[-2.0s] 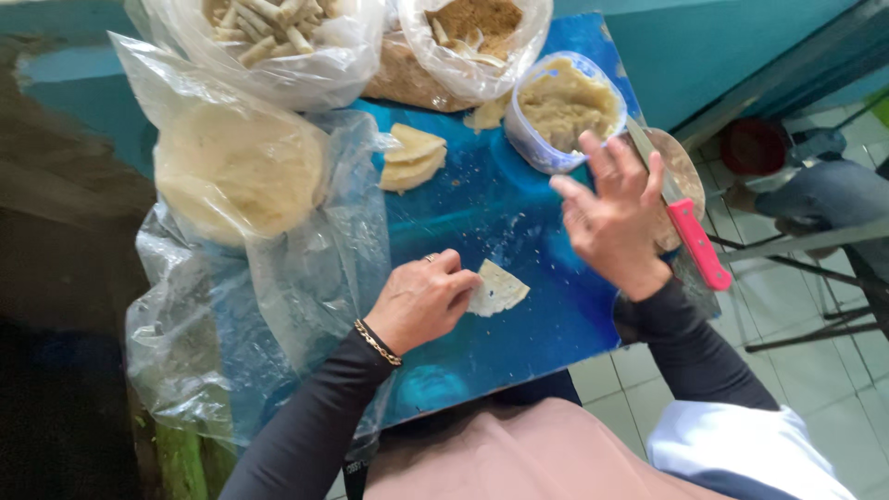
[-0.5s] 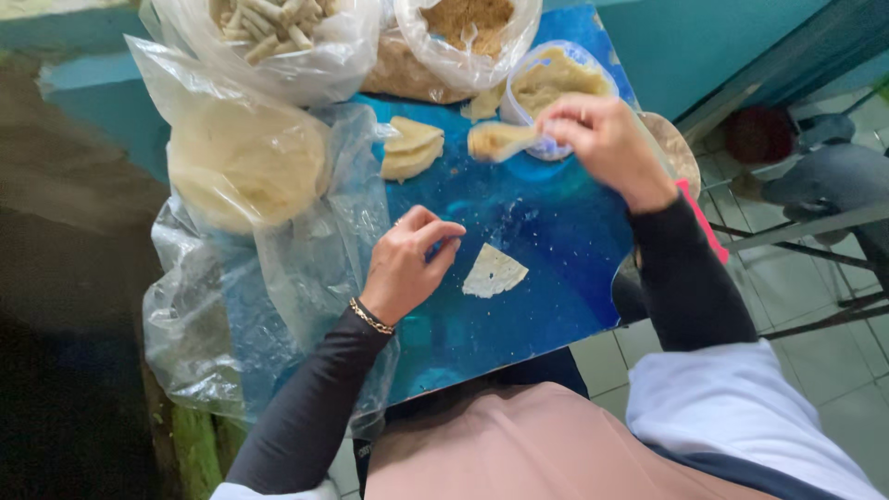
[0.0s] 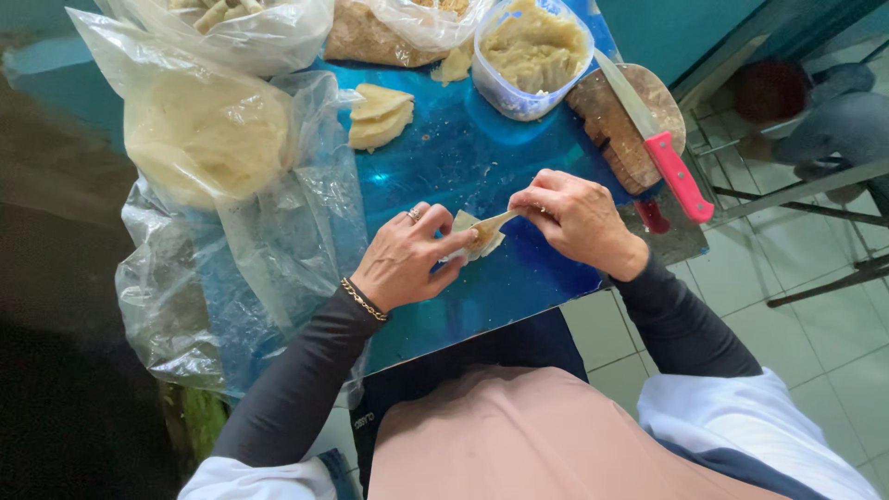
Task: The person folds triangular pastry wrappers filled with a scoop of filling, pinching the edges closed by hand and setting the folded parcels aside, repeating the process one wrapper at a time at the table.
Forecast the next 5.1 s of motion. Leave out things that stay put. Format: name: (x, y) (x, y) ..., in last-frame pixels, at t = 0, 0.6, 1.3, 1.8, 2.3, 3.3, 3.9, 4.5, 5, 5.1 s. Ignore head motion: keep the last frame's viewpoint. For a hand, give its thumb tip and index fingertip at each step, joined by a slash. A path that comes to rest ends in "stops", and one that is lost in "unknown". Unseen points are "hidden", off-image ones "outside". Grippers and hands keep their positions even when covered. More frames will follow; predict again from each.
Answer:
small pale spoon: (493, 225) (488, 220) (487, 9) hidden hidden hidden hidden hidden hidden hidden
triangular pastry wrapper: (475, 237) (477, 230) (470, 225) (465, 223) (474, 234) (466, 220) (461, 215) (460, 213) stops
left hand: (459, 260)/(476, 236) (463, 265)/(477, 241) (455, 253)/(447, 240) (440, 238)/(434, 230) (453, 253)/(443, 251) (466, 256)/(466, 241) (463, 235)/(465, 229) (461, 223)/(448, 214) (458, 232)/(456, 227) (458, 228)/(454, 226)
right hand: (524, 212)/(517, 206) (523, 205)/(516, 198) (552, 25)/(542, 27) (485, 31)/(495, 46) (494, 231)/(500, 221) (483, 245)/(475, 230) (476, 232)/(471, 221) (472, 233)/(475, 216) (468, 223)/(468, 210) (469, 224)/(467, 214)

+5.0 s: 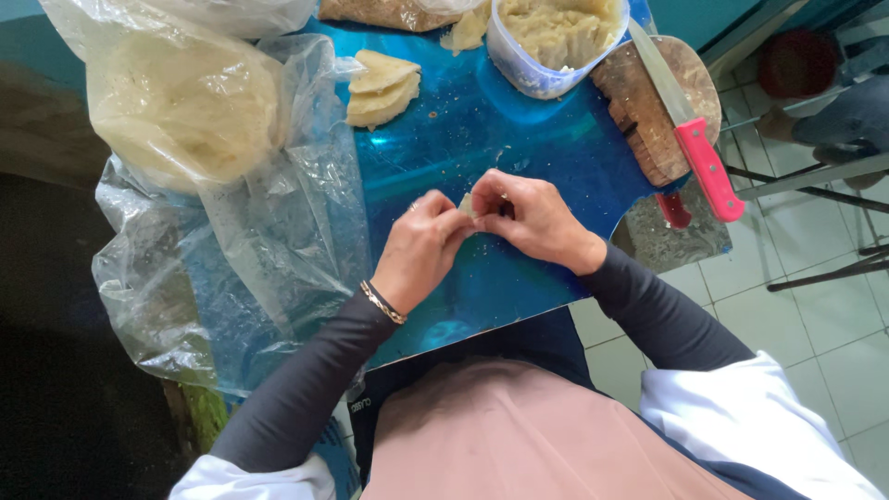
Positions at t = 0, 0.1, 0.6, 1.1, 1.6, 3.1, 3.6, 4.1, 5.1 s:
triangular pastry wrapper: (468, 208) (468, 207) (465, 207) (466, 200) (464, 201) (463, 180) (401, 112) hidden hidden
small stack of triangular wrappers: (383, 72) (383, 72) (383, 72) (383, 72) (383, 72) (383, 72) (383, 72) (383, 72) (427, 150)
left hand: (469, 231)/(467, 226) (468, 225)/(464, 222) (459, 228)/(456, 222) (457, 213)/(454, 209) (456, 203)/(450, 198) (456, 183)/(449, 181) (425, 167)/(414, 152) (376, 149)/(363, 106) (408, 144)/(405, 132)
right hand: (480, 221)/(481, 207) (481, 223)/(481, 213) (477, 215)/(477, 202) (474, 222)/(472, 210) (480, 215)/(470, 203) (470, 193)/(467, 173) (416, 105)/(419, 94) unknown

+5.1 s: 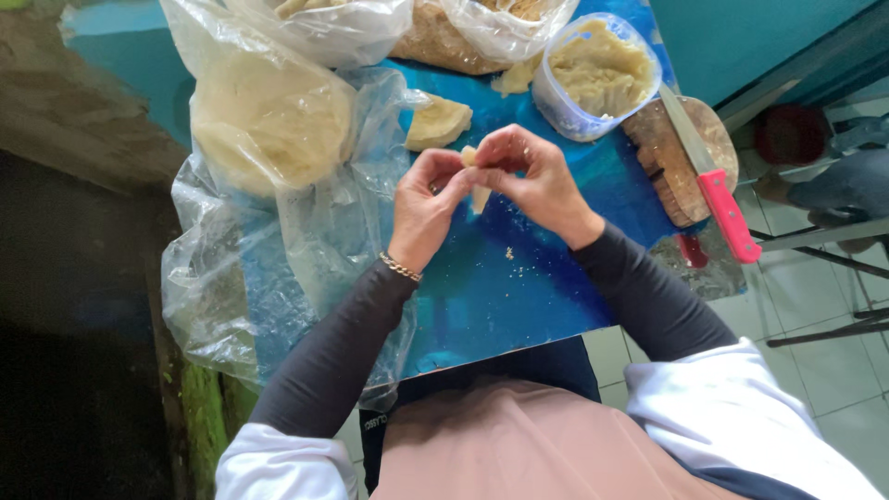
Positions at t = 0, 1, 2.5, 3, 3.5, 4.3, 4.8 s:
small stack of triangular wrappers: (475, 178) (483, 190) (496, 196) (489, 195) (488, 191) (487, 176) (455, 158)
left hand: (469, 169)/(466, 158) (480, 180)/(477, 176) (484, 195)/(480, 190) (485, 189)/(481, 180) (486, 194)/(483, 184) (474, 188)/(469, 180) (435, 167)/(428, 162)
right hand: (482, 173)/(486, 155) (497, 180)/(491, 172) (518, 185)/(509, 182) (511, 185)/(499, 182) (511, 182)/(500, 174) (511, 168)/(513, 163) (562, 191)/(573, 183)

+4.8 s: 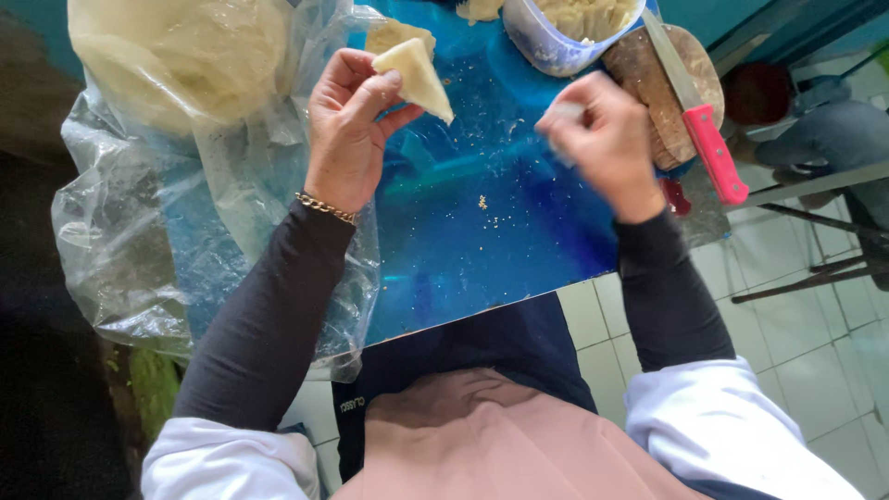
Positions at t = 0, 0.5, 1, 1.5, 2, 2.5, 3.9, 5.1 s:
small stack of triangular wrappers: (415, 76) (440, 105) (454, 118) (440, 119) (464, 138) (470, 141) (463, 147) (429, 111)
triangular pastry wrapper: (565, 114) (465, 161) (478, 173) (469, 140) hidden hidden hidden (487, 162)
left hand: (390, 75)/(381, 69) (421, 100)/(410, 94) (438, 114)/(427, 111) (430, 112)/(416, 110) (437, 116)/(444, 116) (449, 132)/(449, 125) (451, 134)/(441, 104) (400, 97)/(396, 89)
right hand: (540, 113)/(552, 104) (468, 182)/(466, 166) (482, 132)/(490, 116) (463, 104)/(478, 96) (470, 123)/(475, 108) (465, 131)/(467, 122) (474, 128)/(467, 123) (558, 88)/(560, 82)

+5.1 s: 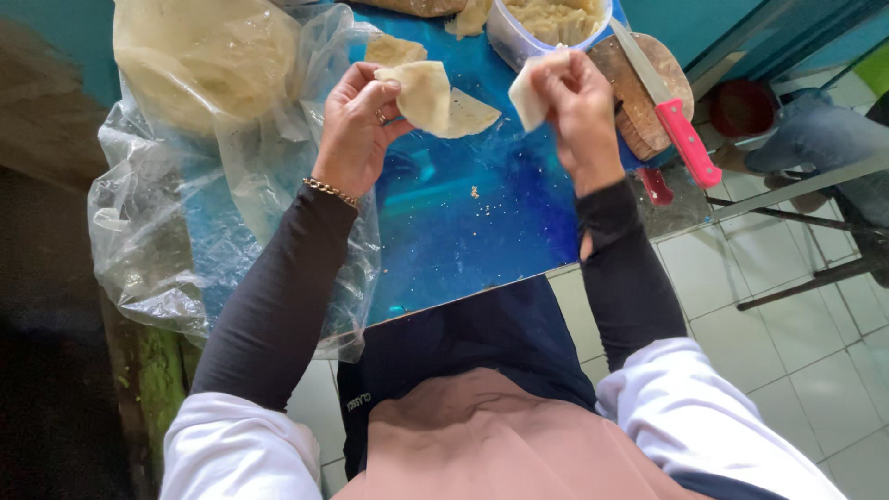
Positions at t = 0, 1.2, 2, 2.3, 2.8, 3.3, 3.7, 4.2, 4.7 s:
small stack of triangular wrappers: (421, 94) (464, 129) (473, 127) (471, 129) (470, 129) (474, 133) (423, 118) (417, 119) (442, 129)
triangular pastry wrapper: (528, 96) (472, 173) (472, 173) (472, 173) (472, 173) (472, 173) (477, 165) (468, 152) (473, 162)
left hand: (394, 82)/(391, 76) (450, 122)/(457, 116) (464, 133)/(458, 116) (459, 127)/(457, 116) (463, 130)/(457, 114) (459, 131)/(459, 116) (404, 99)/(406, 87) (398, 95)/(398, 86) (430, 108)/(432, 97)
right hand: (534, 72)/(536, 68) (472, 131)/(471, 127) (478, 130)/(477, 122) (482, 131)/(481, 124) (485, 131)/(477, 124) (485, 128)/(477, 123) (483, 140)/(495, 132) (480, 136)/(488, 132) (480, 120)/(483, 117)

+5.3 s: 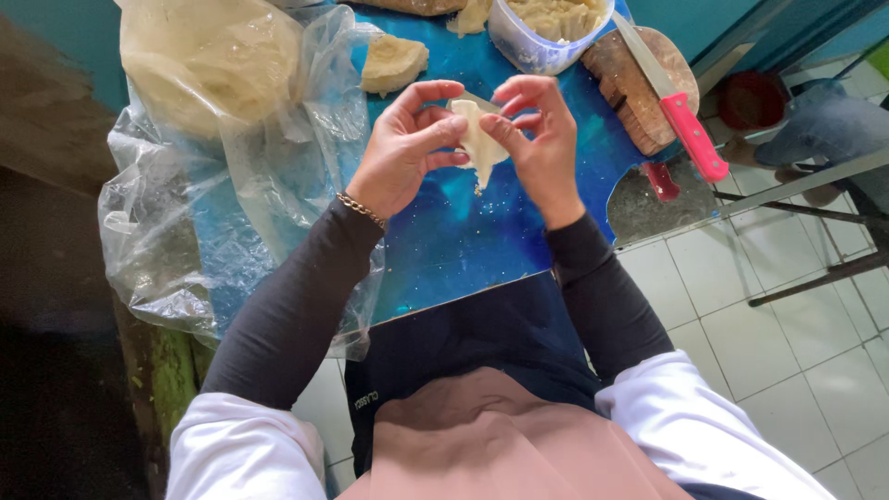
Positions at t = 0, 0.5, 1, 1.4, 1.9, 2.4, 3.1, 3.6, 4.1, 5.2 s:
small stack of triangular wrappers: (478, 140) (460, 117) (479, 131) (474, 145) (470, 122) (473, 132) (472, 140) (476, 130) (476, 143) (478, 147)
left hand: (455, 119)/(457, 92) (450, 114)/(448, 83) (471, 135)/(467, 114) (474, 131)/(469, 110) (471, 131)/(454, 107) (472, 136)/(454, 102) (470, 141)/(451, 101) (475, 139)/(460, 118) (472, 142)/(470, 141) (470, 145)/(468, 138)
right hand: (488, 119)/(502, 101) (470, 148)/(480, 134) (494, 123)/(492, 119) (491, 132)/(488, 126) (487, 136)/(483, 127) (490, 136)/(485, 128) (488, 137)/(480, 136) stops

